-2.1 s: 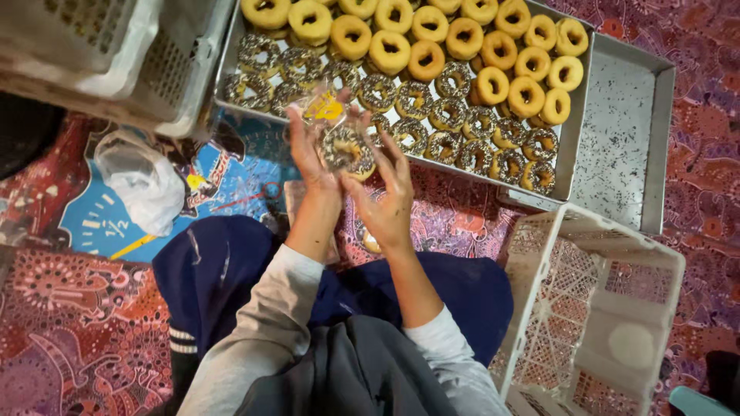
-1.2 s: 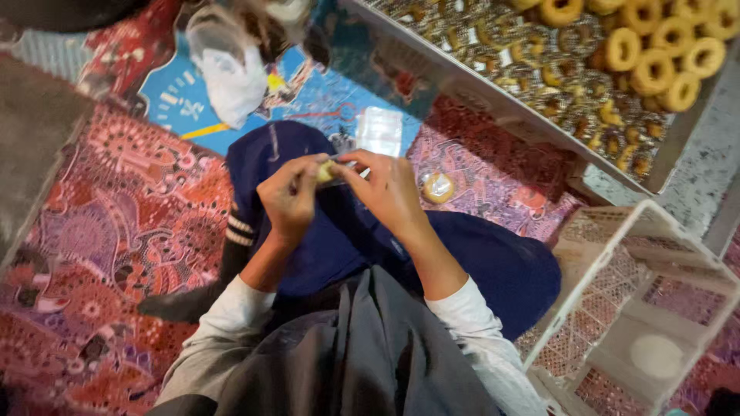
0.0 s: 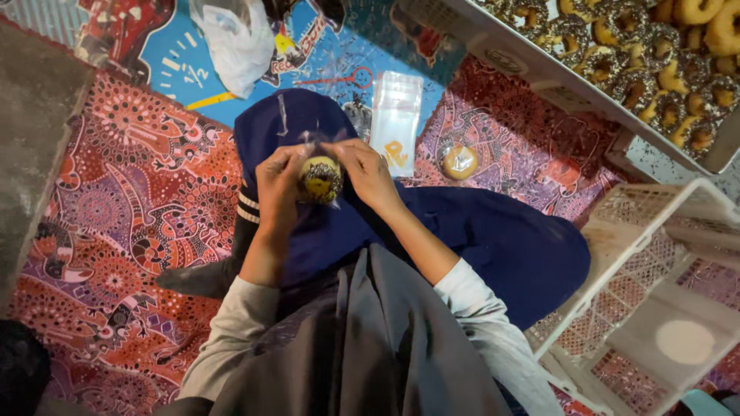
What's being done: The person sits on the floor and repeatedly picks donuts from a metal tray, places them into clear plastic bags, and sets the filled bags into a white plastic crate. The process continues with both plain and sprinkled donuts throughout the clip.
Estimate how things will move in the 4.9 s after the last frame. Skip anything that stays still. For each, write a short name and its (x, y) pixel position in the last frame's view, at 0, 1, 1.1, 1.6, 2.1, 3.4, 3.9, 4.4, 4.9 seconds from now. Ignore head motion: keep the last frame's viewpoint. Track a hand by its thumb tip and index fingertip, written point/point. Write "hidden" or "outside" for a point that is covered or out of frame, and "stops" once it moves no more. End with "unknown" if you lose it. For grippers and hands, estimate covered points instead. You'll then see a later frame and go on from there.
chocolate sprinkled donut: (320, 179) (452, 157) stops
clear plastic bag with yellow logo: (320, 171) (452, 156) stops
chocolate sprinkled donut: hidden hidden hidden hidden outside (360, 89) (305, 176) (310, 163) (310, 146)
clear plastic bag with yellow logo: (397, 122) (391, 124) (391, 123) (420, 100) (421, 16) (362, 87) (302, 171) (307, 161) (315, 144)
left hand: (301, 150)/(308, 146) (389, 128)/(393, 123) (400, 135)/(403, 129) (426, 88)/(428, 65) outside (375, 128)/(375, 107) (291, 148)/(297, 139) (292, 158)/(286, 148) (288, 163)/(293, 175)
right hand: (340, 148)/(326, 142) (456, 139)/(483, 125) (434, 122)/(459, 105) (443, 112)/(450, 89) outside (384, 113)/(381, 85) (306, 161)/(293, 145) (332, 171)/(327, 145) (350, 154)/(347, 157)

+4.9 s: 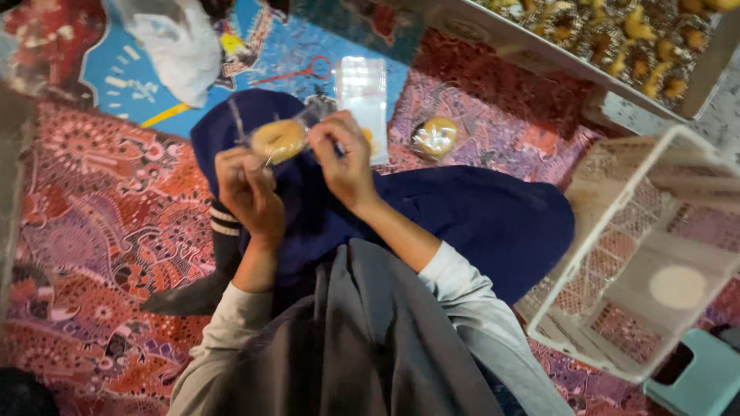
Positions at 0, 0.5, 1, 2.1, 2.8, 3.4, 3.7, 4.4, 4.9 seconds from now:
chocolate sprinkled donut: (279, 140) (371, 145) (440, 144) hidden hidden hidden hidden hidden hidden
clear plastic bag with yellow logo: (281, 138) (371, 145) (440, 144) hidden hidden hidden hidden hidden hidden
clear plastic bag with yellow logo: hidden hidden (366, 109) (366, 108) (410, 118) outside outside outside outside
left hand: (257, 161)/(265, 173) (420, 130)/(415, 126) (434, 140)/(432, 121) (360, 114)/(363, 102) (410, 91)/(412, 86) (481, 9)/outside outside outside outside
right hand: (323, 143)/(321, 147) (451, 135)/(453, 131) (459, 139)/(448, 136) (586, 235)/(580, 231) (439, 98)/(437, 88) (478, 8)/outside (473, 1)/outside outside outside

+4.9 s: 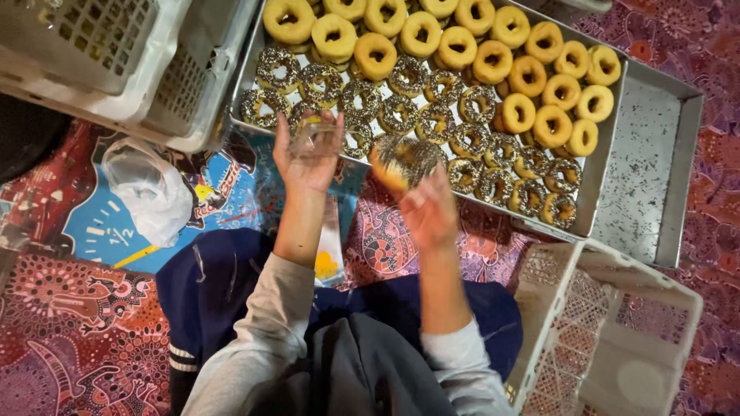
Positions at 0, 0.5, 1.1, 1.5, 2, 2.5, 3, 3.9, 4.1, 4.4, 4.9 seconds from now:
chocolate sprinkled donut: (407, 164) (325, 204) (236, 288) (218, 370) (218, 349) (208, 352) (248, 339) (373, 254) stops
clear plastic bag with yellow logo: (316, 135) (315, 171) (242, 271) (227, 337) (227, 330) (210, 334) (248, 329) (373, 254) stops
clear plastic bag with yellow logo: hidden hidden hidden hidden hidden hidden (309, 269) (317, 253) (326, 260) (314, 265) (285, 196)
left hand: (275, 117)/(307, 116) (284, 158)/(318, 125) (264, 302)/(261, 292) (212, 325)/(217, 313) (208, 329)/(211, 317) (202, 334)/(205, 318) (204, 327)/(222, 330) (317, 249)/(318, 246) (324, 253)/(326, 247) (303, 225)/(290, 204) (271, 184)/(258, 170)
right hand: (403, 174)/(420, 139) (325, 219)/(356, 185) (285, 278)/(287, 253) (222, 341)/(223, 334) (271, 294)/(267, 282) (282, 293)/(279, 274) (256, 299)/(255, 301) (369, 243)/(378, 232) (338, 237)/(344, 227) (334, 249)/(337, 231) (308, 210)/(303, 197)

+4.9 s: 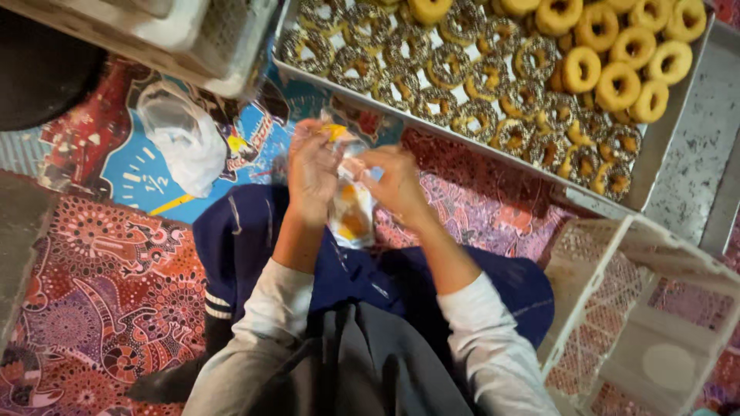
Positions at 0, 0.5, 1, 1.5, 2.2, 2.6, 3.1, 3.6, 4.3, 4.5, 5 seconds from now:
chocolate sprinkled donut: hidden (430, 18) (326, 148) (312, 153) (286, 266) (290, 243) (291, 257) (277, 264) (409, 220) (420, 221) (420, 221)
clear plastic bag with yellow logo: (339, 144) (288, 120) (306, 134) (306, 162) (279, 274) (285, 239) (287, 246) (273, 260) (409, 220) (419, 221) (419, 221)
clear plastic bag with yellow logo: hidden hidden hidden hidden hidden hidden (343, 229) (343, 229) (351, 201) (356, 216) (359, 189)
left hand: (320, 132)/(307, 116) (241, 103)/(267, 101) (269, 131)/(303, 103) (345, 246)/(336, 222) (253, 265)/(255, 252) (259, 280)/(251, 265) (254, 254)/(267, 252) (247, 277)/(245, 282) (320, 181)/(321, 179) (344, 195)/(342, 191) (349, 192)/(348, 185)
right hand: (357, 164)/(352, 150) (412, 32)/outside (328, 192)/(344, 140) (319, 206)/(327, 160) (265, 277)/(248, 267) (302, 267)/(294, 247) (308, 248)/(303, 246) (298, 262)/(305, 263) (414, 209)/(438, 193) (364, 202)/(362, 178) (363, 202)/(356, 182)

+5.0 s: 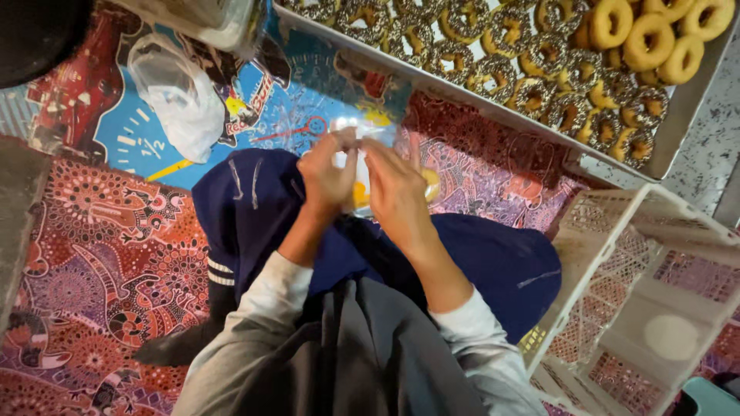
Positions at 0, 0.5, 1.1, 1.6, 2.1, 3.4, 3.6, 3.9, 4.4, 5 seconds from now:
chocolate sprinkled donut: (429, 184) (429, 184) (429, 184) (429, 184) (429, 184) (429, 184) (429, 184) (429, 184) (418, 187) (409, 196)
clear plastic bag with yellow logo: (429, 184) (429, 184) (429, 184) (429, 184) (429, 184) (429, 184) (429, 184) (429, 184) (418, 187) (408, 195)
chocolate sprinkled donut: hidden outside (345, 71) (312, 84) (260, 246) (287, 251) (287, 258) (279, 235) (355, 209) (426, 197)
clear plastic bag with yellow logo: (368, 129) (287, 57) (263, 46) (303, 83) (249, 245) (285, 237) (283, 248) (280, 237) (355, 210) (428, 198)
left hand: (353, 144)/(353, 134) (264, 56)/(252, 54) (220, 58)/(252, 39) (340, 122)/(295, 82) (246, 220)/(256, 218) (262, 230)/(259, 242) (259, 231)/(275, 231) (250, 246)/(255, 254) (394, 198)/(387, 194) (421, 202)/(420, 187)
right hand: (370, 152)/(363, 129) outside (346, 94)/(374, 47) (317, 116)/(330, 72) (273, 213)/(275, 205) (298, 226)/(284, 218) (303, 223)/(282, 224) (310, 222)/(315, 223) (422, 190)/(431, 181) (431, 195)/(429, 185)

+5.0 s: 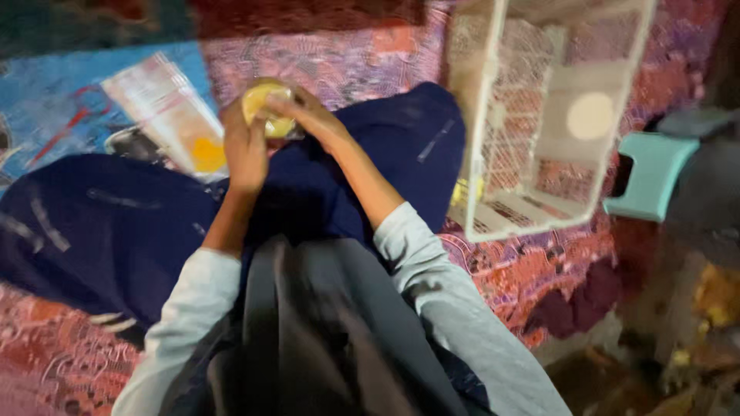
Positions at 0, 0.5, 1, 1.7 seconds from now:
chocolate sprinkled donut: (268, 111) (550, 164) hidden hidden
clear plastic bag with yellow logo: (268, 111) (550, 164) hidden hidden
chocolate sprinkled donut: (268, 109) (542, 165) hidden hidden
clear plastic bag with yellow logo: (268, 109) (541, 165) hidden hidden
chocolate sprinkled donut: (267, 104) (526, 169) (500, 191) (500, 191)
clear plastic bag with yellow logo: (267, 104) (526, 169) (500, 191) (500, 191)
clear plastic bag with yellow logo: (168, 116) (167, 111) (166, 121) (28, 119)
left hand: (262, 114)/(255, 94) (180, 117)/(146, 92) (193, 125)/(196, 114) (109, 122)/(61, 112)
right hand: (275, 98)/(277, 84) (526, 167)/(563, 159) (419, 125)/(416, 110) (116, 133)/(57, 85)

